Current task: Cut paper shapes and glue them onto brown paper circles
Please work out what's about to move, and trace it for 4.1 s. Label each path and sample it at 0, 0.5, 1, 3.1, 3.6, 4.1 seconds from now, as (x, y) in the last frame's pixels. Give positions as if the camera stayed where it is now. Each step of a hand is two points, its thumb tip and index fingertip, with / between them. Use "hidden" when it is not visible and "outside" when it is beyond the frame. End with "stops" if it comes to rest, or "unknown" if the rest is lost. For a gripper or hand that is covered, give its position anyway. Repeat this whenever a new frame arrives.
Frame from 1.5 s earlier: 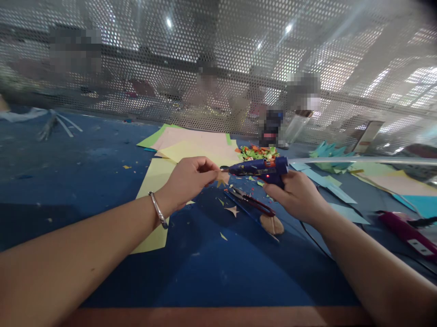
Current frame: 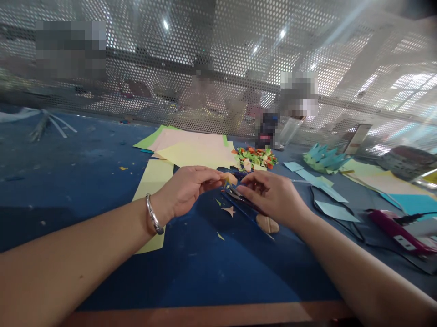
small peach paper cutout: (230, 179) (237, 184) (233, 186) (217, 200) stops
long yellow paper strip: (153, 185) (153, 185) (153, 185) hidden (152, 208) (135, 195)
left hand: (222, 176)/(227, 176) (235, 187)/(233, 187) (236, 190)/(231, 192) unknown
right hand: (240, 187)/(244, 187) (245, 188)/(245, 194) (242, 194)/(238, 197) (249, 209)/(252, 213) stops

